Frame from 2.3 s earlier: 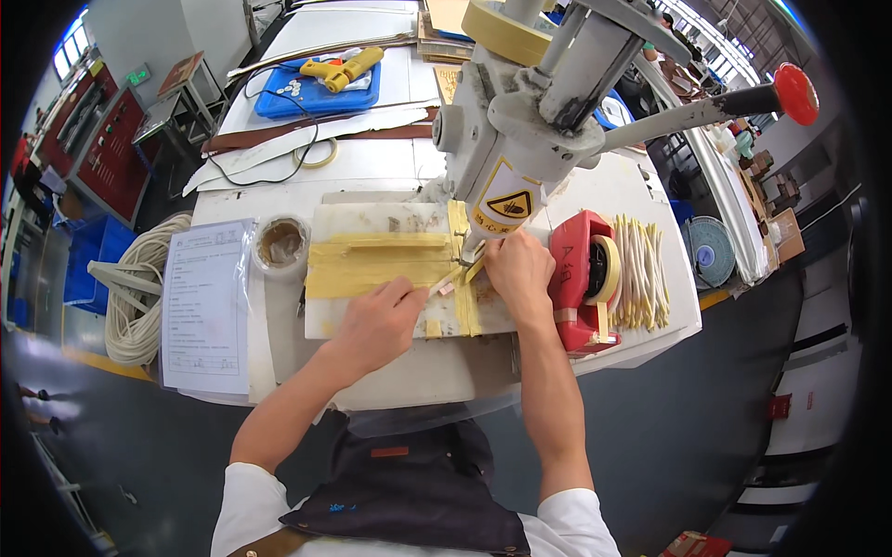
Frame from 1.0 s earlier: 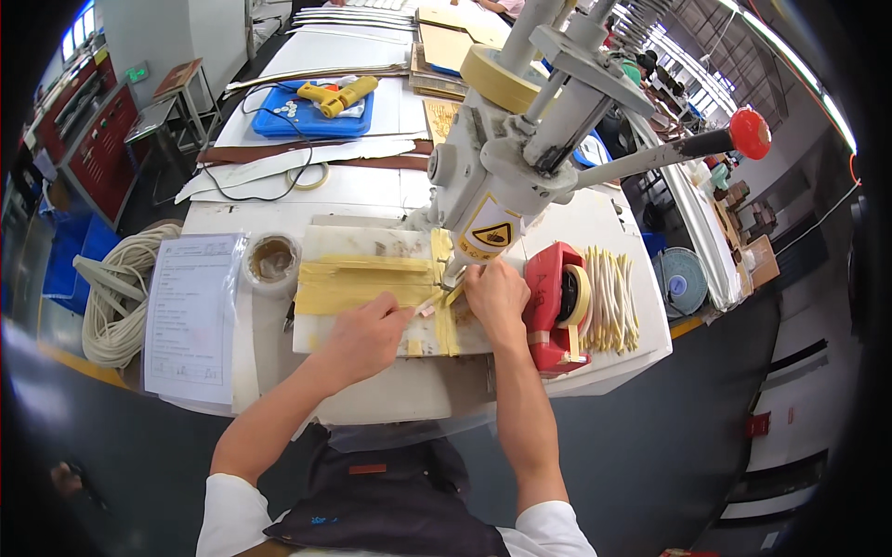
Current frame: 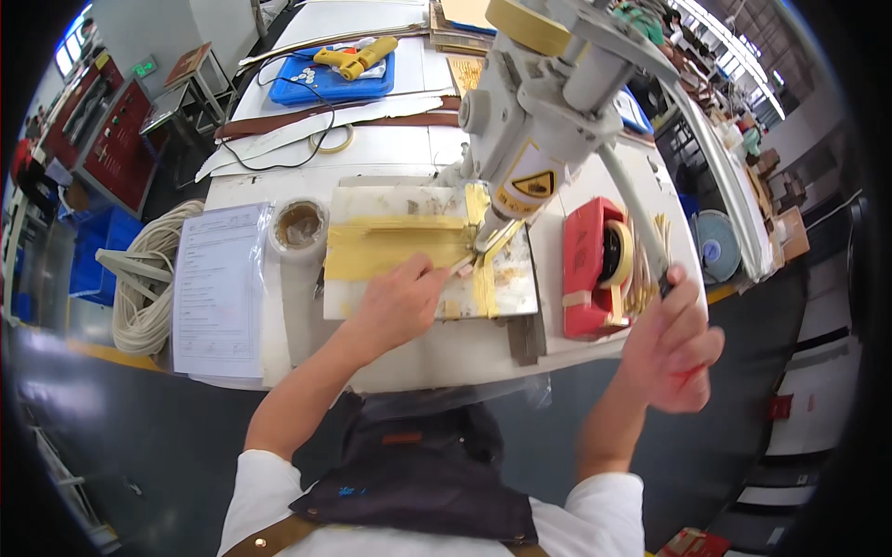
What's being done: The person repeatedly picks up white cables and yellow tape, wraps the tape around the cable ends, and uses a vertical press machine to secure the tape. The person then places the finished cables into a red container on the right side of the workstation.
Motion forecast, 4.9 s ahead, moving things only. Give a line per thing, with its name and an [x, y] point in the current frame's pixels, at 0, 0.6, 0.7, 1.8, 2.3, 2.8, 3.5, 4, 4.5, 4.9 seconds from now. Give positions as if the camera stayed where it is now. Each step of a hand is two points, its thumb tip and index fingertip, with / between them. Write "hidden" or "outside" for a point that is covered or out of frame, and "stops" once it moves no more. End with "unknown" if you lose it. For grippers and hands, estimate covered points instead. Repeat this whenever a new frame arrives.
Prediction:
press lever with red knob: [647, 237] [707, 102] stops
long white cord: [454, 269] [430, 257] [425, 255] [417, 248] [415, 291] [408, 391] [380, 293] [377, 287] stops
thin silver marking pen: hidden [412, 274] [403, 275] hidden hidden [349, 402] [284, 309] hidden hidden hidden
left hand: [436, 288]/[443, 278] [427, 271]/[424, 261] [422, 274]/[416, 263] [410, 263]/[406, 257] [422, 300]/[418, 288] [374, 400]/[375, 387] [313, 307]/[307, 298] [311, 300]/[311, 291] [317, 293]/[318, 286] [313, 293]/[316, 286]
right hand: [702, 378]/[680, 361] [561, 245]/[563, 218] [503, 263]/[497, 235] [696, 297]/[705, 298] [657, 313]/[668, 304] [454, 397]/[456, 388] [462, 296]/[471, 285] [462, 291]/[468, 283] stops

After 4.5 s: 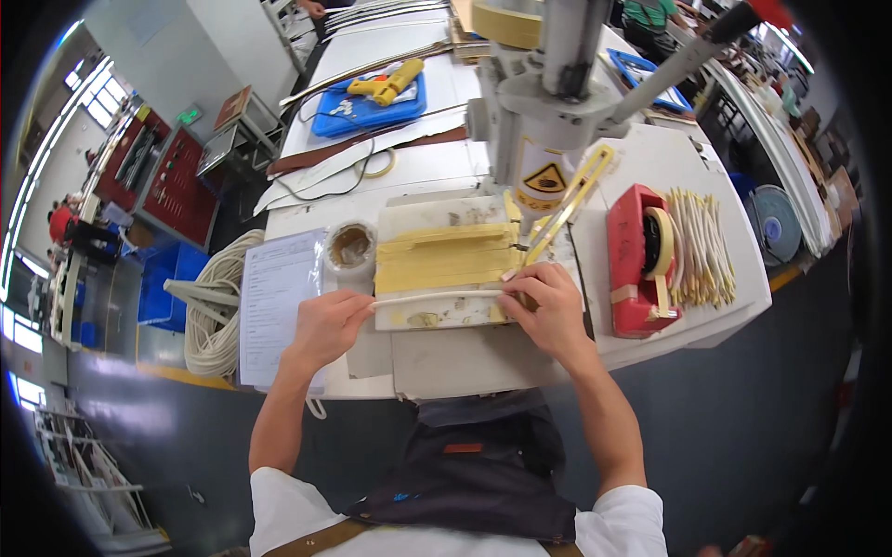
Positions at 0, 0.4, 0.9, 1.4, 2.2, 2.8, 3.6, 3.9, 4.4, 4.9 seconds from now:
long white cord: [429, 297] [430, 294] [430, 296] [549, 350] [564, 327] [588, 319] [586, 317] [592, 318] [592, 334] [598, 354]
small piece of yellow tape: hidden hidden hidden hidden [666, 314] [665, 318] [692, 328] [591, 378] [533, 386] [541, 391]
thin silver marking pen: hidden hidden hidden hidden [443, 370] [471, 367] [464, 371] [480, 374] [489, 395] [497, 396]
left hand: [371, 308]/[373, 302] [368, 309]/[370, 302] [361, 315]/[360, 313] [460, 387]/[467, 388] [475, 371]/[482, 371] [504, 364]/[513, 364] [498, 371]/[506, 367] [513, 372]/[520, 364] [517, 387]/[528, 369] [524, 392]/[526, 382]
right hand: [507, 298]/[513, 290] [503, 299]/[509, 290] [589, 314]/[604, 284] [655, 290]/[654, 301] [673, 329]/[661, 341] [659, 338]/[657, 350] [689, 334]/[680, 344] [584, 392]/[588, 390] [530, 400]/[545, 401] [532, 398]/[544, 396]

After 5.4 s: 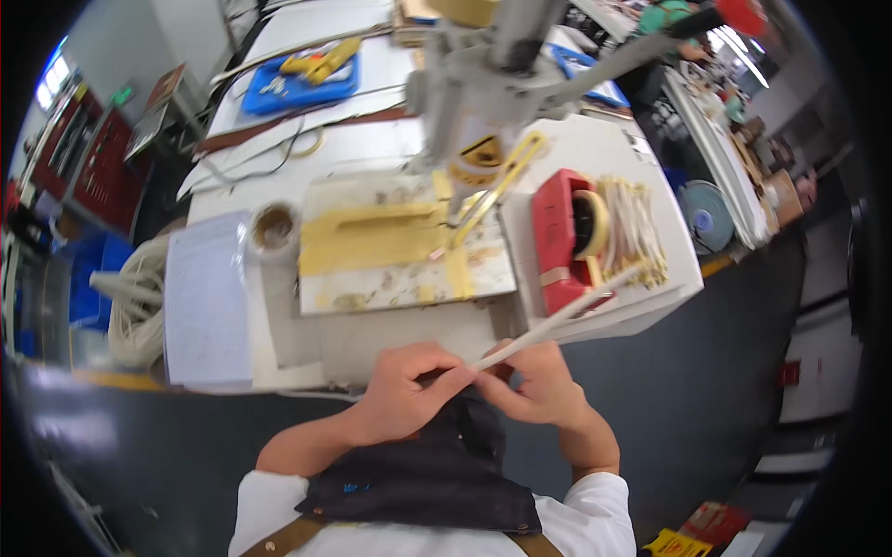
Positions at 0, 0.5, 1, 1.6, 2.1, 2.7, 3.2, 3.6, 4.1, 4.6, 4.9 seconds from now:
long white cord: [544, 327] [538, 324] [531, 359] [536, 343] [540, 361] [548, 345] [528, 332] [506, 279] [501, 274] [473, 263] [448, 269]
small piece of yellow tape: [476, 373] [474, 378] [472, 382] [474, 369] [475, 378] [483, 373] [477, 372] [452, 326] [439, 347] [428, 304] [428, 285]
left hand: [463, 372]/[461, 369] [460, 368]/[448, 361] [465, 383]/[468, 400] [455, 376]/[462, 358] [464, 383]/[464, 401] [482, 385]/[475, 369] [462, 364]/[466, 399] [441, 340]/[450, 344] [403, 362]/[423, 375] [390, 344]/[392, 339] [384, 332]/[384, 324]
right hand: [475, 378]/[475, 366] [473, 358]/[477, 344] [472, 370]/[471, 343] [480, 382]/[473, 361] [493, 364]/[480, 355] [487, 382]/[483, 366] [502, 375]/[487, 371] [480, 300]/[459, 302] [497, 287]/[488, 259] [496, 241]/[485, 222] [484, 234]/[481, 216]

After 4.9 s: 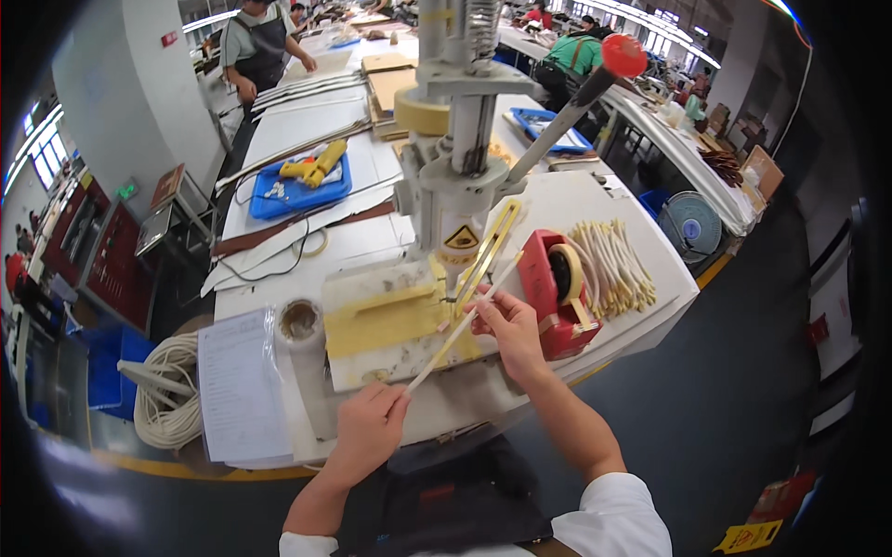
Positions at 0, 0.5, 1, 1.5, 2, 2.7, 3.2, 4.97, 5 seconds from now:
long white cord: [453, 338] [432, 329] [430, 332] [438, 326] [439, 324] [441, 320] [439, 320] [412, 308] [410, 309]
small piece of yellow tape: [439, 355] [440, 321] [441, 323] [448, 317] [449, 315] [449, 313] [447, 311] hidden hidden
left hand: [407, 399]/[406, 392] [406, 364]/[405, 359] [400, 367]/[404, 354] [413, 357]/[417, 341] [418, 349]/[419, 340] [420, 345]/[426, 337] [421, 344]/[426, 339] [406, 332]/[402, 319] [406, 332]/[401, 319]
right hand: [479, 304]/[474, 289] [467, 286]/[480, 270] [466, 286]/[476, 283] [473, 280]/[487, 268] [474, 280]/[489, 261] [473, 279]/[484, 259] [643, 14]/[594, 23] [473, 309]/[462, 290] [470, 311]/[457, 292]

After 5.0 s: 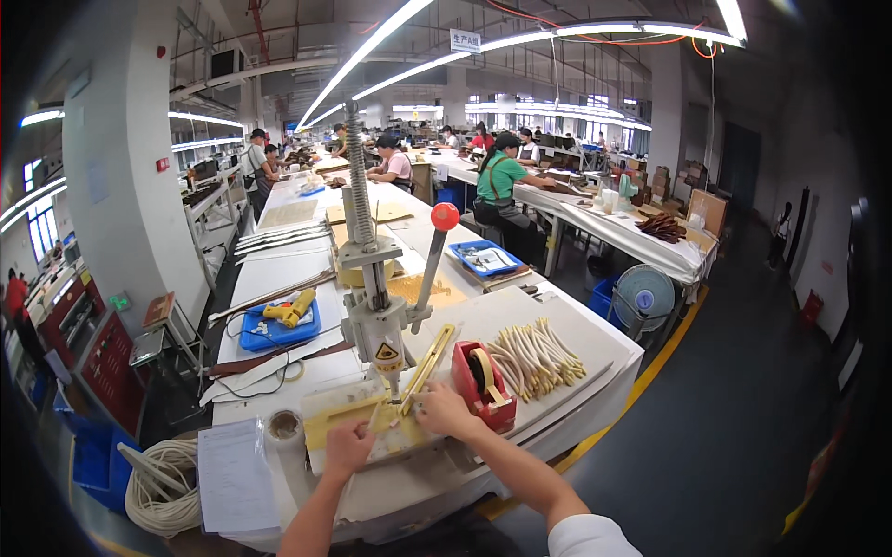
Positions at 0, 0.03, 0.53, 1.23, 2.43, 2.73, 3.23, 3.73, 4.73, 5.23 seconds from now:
long white cord: [374, 415] [372, 416] [369, 420] [360, 427] [358, 423] [361, 419] [366, 425] [403, 491] [347, 453] [348, 449]
short white cord with yellow taped ends: hidden hidden hidden hidden [504, 383] [541, 320] [530, 358] hidden hidden hidden
left hand: [370, 434]/[366, 425] [370, 433]/[366, 424] [368, 432]/[364, 426] [360, 438]/[356, 432] [355, 432]/[354, 425] [358, 432]/[356, 425] [364, 433]/[363, 426] [397, 502]/[396, 494] [304, 471]/[301, 467] [307, 467]/[305, 462]
right hand: [423, 412]/[413, 399] [421, 414]/[410, 401] [405, 411]/[394, 402] [402, 418]/[396, 414] [530, 372]/[535, 360] [556, 337]/[559, 335] [519, 365]/[519, 358] [413, 492]/[408, 485] [399, 442]/[400, 434] [401, 436]/[402, 431]

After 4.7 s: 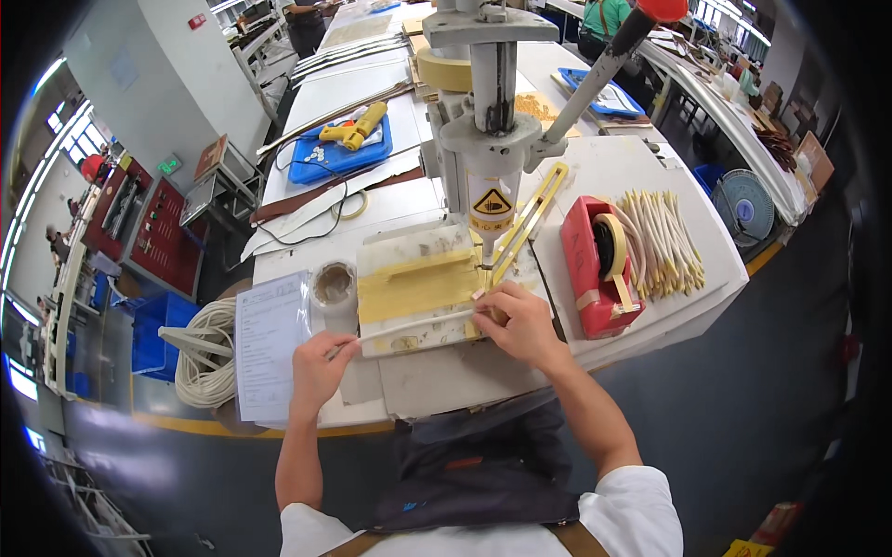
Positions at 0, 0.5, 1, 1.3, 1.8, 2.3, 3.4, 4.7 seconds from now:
long white cord: [411, 326] [413, 321] [420, 314] stops
left hand: [355, 348]/[351, 341] [359, 341]/[357, 334] [371, 334]/[370, 329] [373, 328]/[373, 323] [371, 330]/[372, 325] [353, 337]/[353, 334] stops
right hand: [478, 318]/[482, 307] [483, 311]/[485, 304] [495, 302]/[494, 296] [499, 294]/[500, 285] outside outside [518, 474]/[503, 461] [574, 472]/[573, 477]

